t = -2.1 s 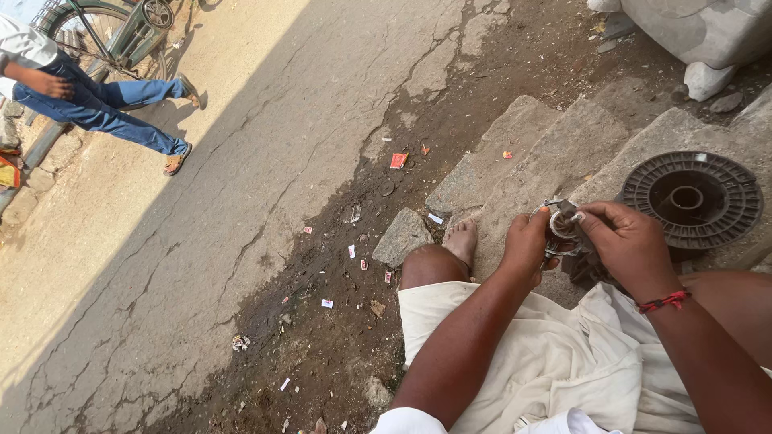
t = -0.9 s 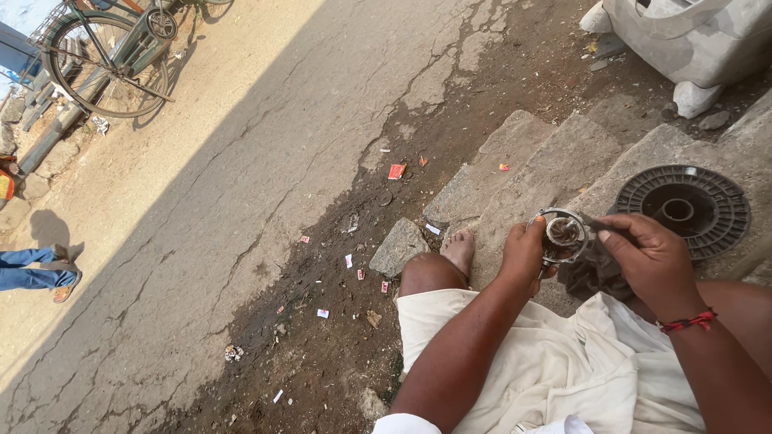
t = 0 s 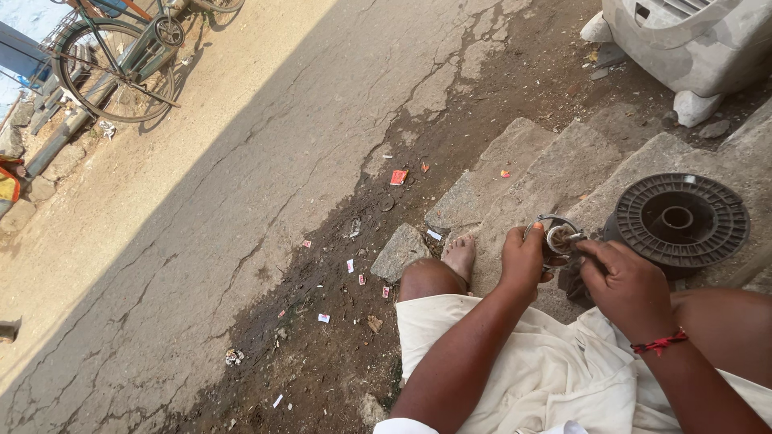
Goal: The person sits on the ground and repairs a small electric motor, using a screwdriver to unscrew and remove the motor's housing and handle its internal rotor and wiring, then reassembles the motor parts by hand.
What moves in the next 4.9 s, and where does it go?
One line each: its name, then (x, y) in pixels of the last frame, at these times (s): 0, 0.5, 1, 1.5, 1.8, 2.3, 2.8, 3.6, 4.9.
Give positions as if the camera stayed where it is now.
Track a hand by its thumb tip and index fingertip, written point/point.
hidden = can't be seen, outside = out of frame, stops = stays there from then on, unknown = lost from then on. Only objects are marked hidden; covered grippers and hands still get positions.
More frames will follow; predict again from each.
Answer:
small electric motor with rotor and metal bracket: (557, 240) (563, 244) (561, 245) (559, 245) (559, 246) (563, 249) (564, 251) (568, 255) (570, 258)
dark cloth rag: (577, 282) (591, 287) (586, 286) (582, 286) (574, 285) (588, 288) (586, 290) (604, 292) (601, 293)
left hand: (538, 224)/(540, 230) (543, 227)/(546, 233) (544, 226)/(549, 234) (542, 228)/(546, 235) (540, 229)/(547, 236) (545, 227)/(549, 239) (547, 230)/(551, 241) (555, 232)/(559, 240) (558, 233)/(560, 245)
right hand: (585, 263)/(579, 245) (601, 259)/(593, 249) (590, 251)/(583, 238) (584, 260)/(583, 236) (578, 261)/(581, 240) (605, 260)/(605, 244) (591, 263)/(585, 247) (596, 258)/(581, 245) (608, 265)/(602, 245)

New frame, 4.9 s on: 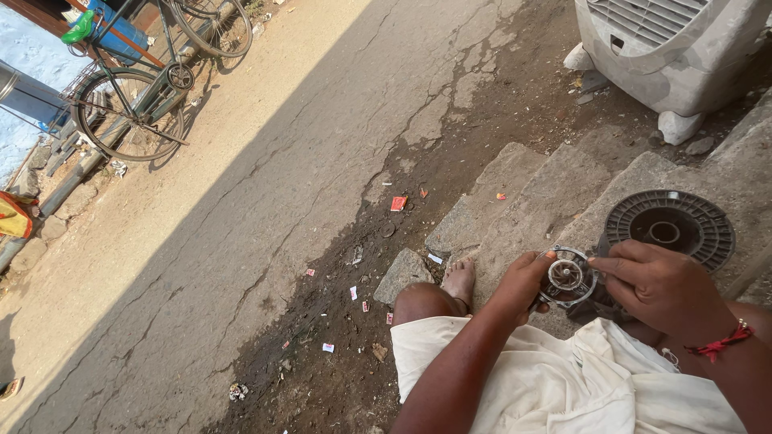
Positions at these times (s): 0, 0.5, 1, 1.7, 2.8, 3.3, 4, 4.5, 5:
small electric motor with rotor and metal bracket: (566, 276) (572, 284) (585, 289) (585, 286) (584, 287) (586, 282) (581, 284) (584, 276) (563, 249)
dark cloth rag: (597, 310) (606, 311) (616, 307) (612, 307) (615, 307) (624, 297) (613, 309) (626, 286) (602, 291)
left hand: (552, 252)/(556, 264) (562, 258)/(564, 269) (576, 262)/(568, 265) (579, 262)/(571, 267) (578, 263)/(567, 269) (577, 262)/(565, 268) (571, 264)/(560, 265) (570, 254)/(556, 259) (544, 239)/(533, 242)
right hand: (601, 281)/(593, 261) (601, 288)/(585, 266) (614, 292)/(604, 281) (592, 291)/(589, 274) (598, 286)/(589, 274) (607, 269)/(605, 259) (593, 285)/(586, 281) (609, 246)/(611, 240) (632, 275)/(628, 253)

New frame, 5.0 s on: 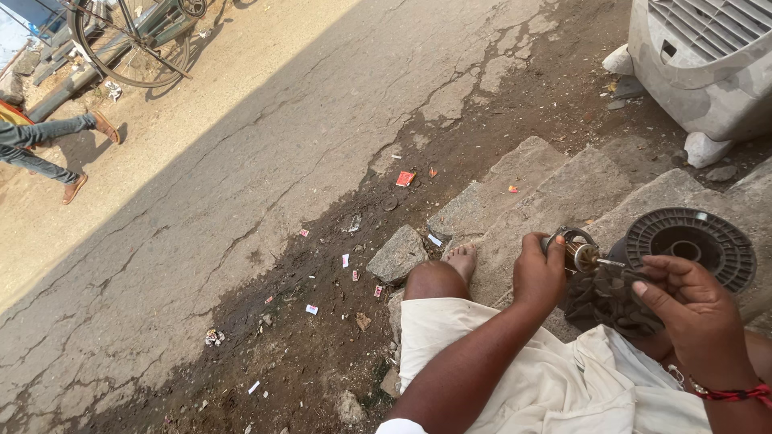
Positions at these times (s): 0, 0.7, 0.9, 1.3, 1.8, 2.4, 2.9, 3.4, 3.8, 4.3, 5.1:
small electric motor with rotor and metal bracket: (577, 252) (559, 239) (559, 237) (556, 234) (553, 234) (553, 233) (552, 235) (554, 239) (554, 238) (556, 240) (558, 249)
dark cloth rag: (609, 299) (574, 303) (571, 303) (568, 298) (579, 297) (565, 300) (571, 299) (567, 302) (565, 303) (568, 302) (583, 298)
left hand: (560, 238)/(546, 240) (552, 236)/(536, 228) (555, 237)/(536, 227) (557, 237)/(536, 226) (543, 231)/(531, 225) (548, 234)/(532, 225) (541, 231)/(530, 226) (545, 235)/(533, 230) (549, 235)/(533, 230) (547, 237)/(536, 232) (544, 239)/(538, 238)
right hand: (643, 288)/(644, 267) (585, 258)/(591, 253) (580, 254)/(586, 249) (578, 254)/(586, 247) (598, 260)/(604, 257) (573, 257)/(579, 246) (580, 271)/(584, 257) (574, 261)/(580, 251) (573, 260)/(578, 253) (574, 268)/(580, 260) (595, 264)/(591, 258)

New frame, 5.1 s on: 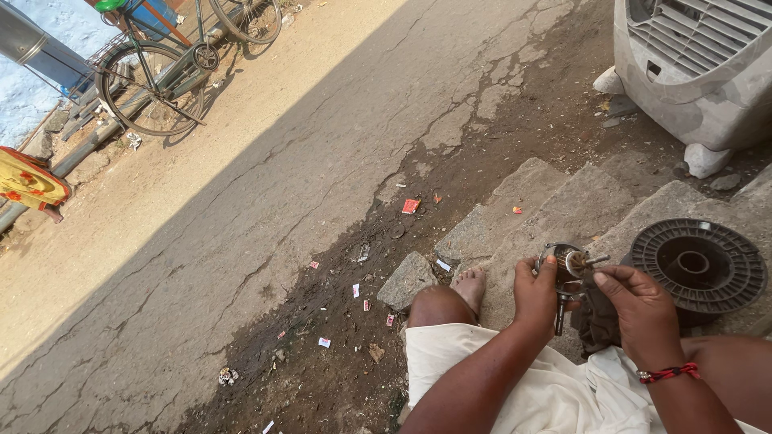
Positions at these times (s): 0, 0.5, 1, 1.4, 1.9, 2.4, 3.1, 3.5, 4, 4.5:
dark cloth rag: (596, 316) (590, 323) (587, 323) (610, 311) (633, 307) (635, 306) (626, 310) (622, 304) (601, 324) (591, 328)
left hand: (550, 257)/(545, 257) (551, 260)/(545, 259) (543, 255)/(541, 256) (552, 259)/(558, 264) (542, 259)/(544, 262) (543, 262)/(546, 266) (544, 262)/(545, 265) (547, 266)/(547, 269) stops
right hand: (604, 280)/(599, 274) (593, 275)/(599, 272) (573, 298)/(573, 283) (625, 279)/(630, 259) (664, 265)/(676, 252) (674, 262)/(682, 246) (644, 262)/(659, 270) (670, 285)/(667, 283) (613, 292)/(604, 293) (585, 327)/(577, 313)

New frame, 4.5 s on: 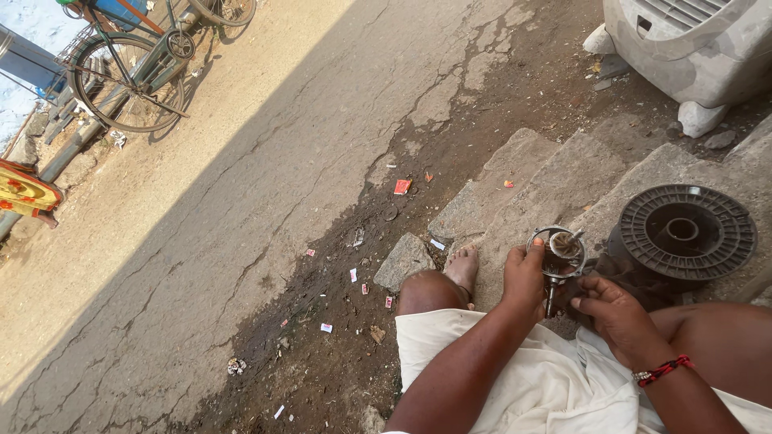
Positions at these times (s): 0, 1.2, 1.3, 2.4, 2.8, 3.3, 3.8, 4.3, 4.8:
small electric motor with rotor and metal bracket: (560, 252) (560, 244) (561, 244) (573, 252) stops
left hand: (537, 238)/(543, 244) (545, 237)/(540, 236) (546, 236)/(538, 235) (567, 250)/(551, 240) (571, 249)/(553, 239) stops
right hand: (577, 299)/(569, 286) (616, 285)/(609, 266) (612, 279)/(604, 261) (607, 272)/(607, 276) (607, 273)/(606, 274) (606, 278)/(609, 269) (607, 278)/(611, 269) stops

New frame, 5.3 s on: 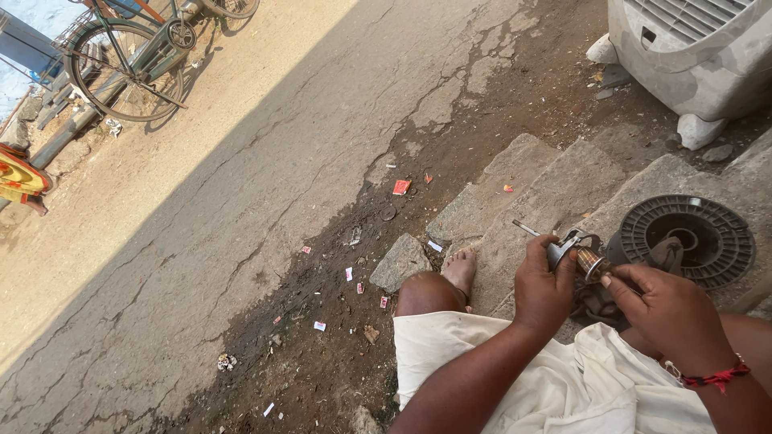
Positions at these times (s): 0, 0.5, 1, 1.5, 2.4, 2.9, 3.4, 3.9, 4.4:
small electric motor with rotor and metal bracket: (577, 256) (579, 257) (580, 257) (582, 257) (580, 256) (562, 248) stops
dark cloth rag: (597, 304) (597, 304) (597, 304) (597, 304) (597, 304) (597, 304) (612, 287) (626, 283) (615, 287)
left hand: (573, 253)/(555, 240) (577, 255)/(557, 241) (576, 255)/(558, 242) (579, 257)/(560, 242) (576, 254)/(557, 241) (554, 243)/(539, 236) (548, 240)/(537, 237) stops
right hand: (607, 287)/(614, 276) (611, 288)/(616, 276) (611, 281)/(603, 284) (597, 284)/(620, 258) (596, 286)/(618, 260) (671, 260)/(666, 246) (663, 254)/(685, 255) (700, 236)/(699, 230) (652, 280)/(637, 276)

